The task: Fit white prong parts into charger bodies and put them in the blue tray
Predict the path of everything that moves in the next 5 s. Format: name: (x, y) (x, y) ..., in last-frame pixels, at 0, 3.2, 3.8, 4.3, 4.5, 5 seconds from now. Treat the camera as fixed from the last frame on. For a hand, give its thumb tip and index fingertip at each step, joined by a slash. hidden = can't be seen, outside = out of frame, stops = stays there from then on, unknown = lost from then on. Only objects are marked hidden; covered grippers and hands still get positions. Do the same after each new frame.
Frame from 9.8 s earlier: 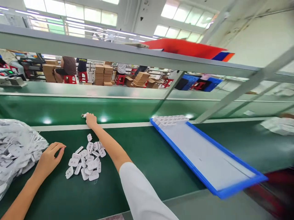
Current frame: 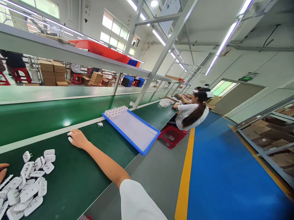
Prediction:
white charger body: hidden hidden hidden (73, 129) outside outside
right hand: (69, 138)/(68, 135) (111, 104)/(113, 103) unknown

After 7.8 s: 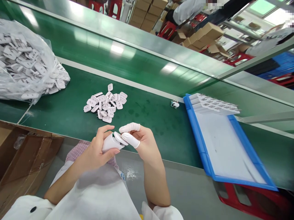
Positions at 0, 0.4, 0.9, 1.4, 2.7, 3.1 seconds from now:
white charger body: (112, 143) (112, 145) (119, 144) (121, 149) (126, 141) (128, 141)
left hand: (118, 149)/(113, 128) (117, 150)/(115, 134) (120, 143)/(119, 134) (123, 159)/(117, 148) unknown
right hand: (121, 133)/(121, 132) (117, 138)/(117, 137) (121, 147)/(122, 135) (124, 141)/(118, 140) (145, 143)/(130, 130) (144, 146)/(132, 131)

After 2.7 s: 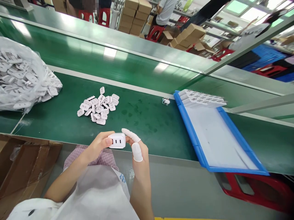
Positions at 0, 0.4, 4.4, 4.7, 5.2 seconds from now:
white charger body: (117, 141) (119, 140) (217, 104) (218, 103) (228, 99)
right hand: (134, 141)/(121, 130) (133, 144)/(123, 131) (212, 105)/(219, 100) (212, 105)/(218, 100) (226, 101)/(236, 98)

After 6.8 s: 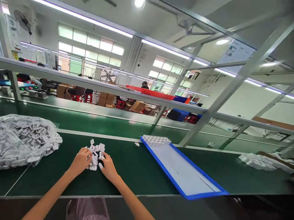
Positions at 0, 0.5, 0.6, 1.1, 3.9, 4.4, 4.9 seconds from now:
left hand: (91, 156)/(93, 156) (98, 154)/(102, 151) (98, 153)/(101, 150) (103, 157)/(105, 151) unknown
right hand: (101, 164)/(99, 159) (107, 156)/(103, 155) (105, 153)/(103, 151) (104, 152)/(105, 152) (20, 207)/(19, 201) unknown

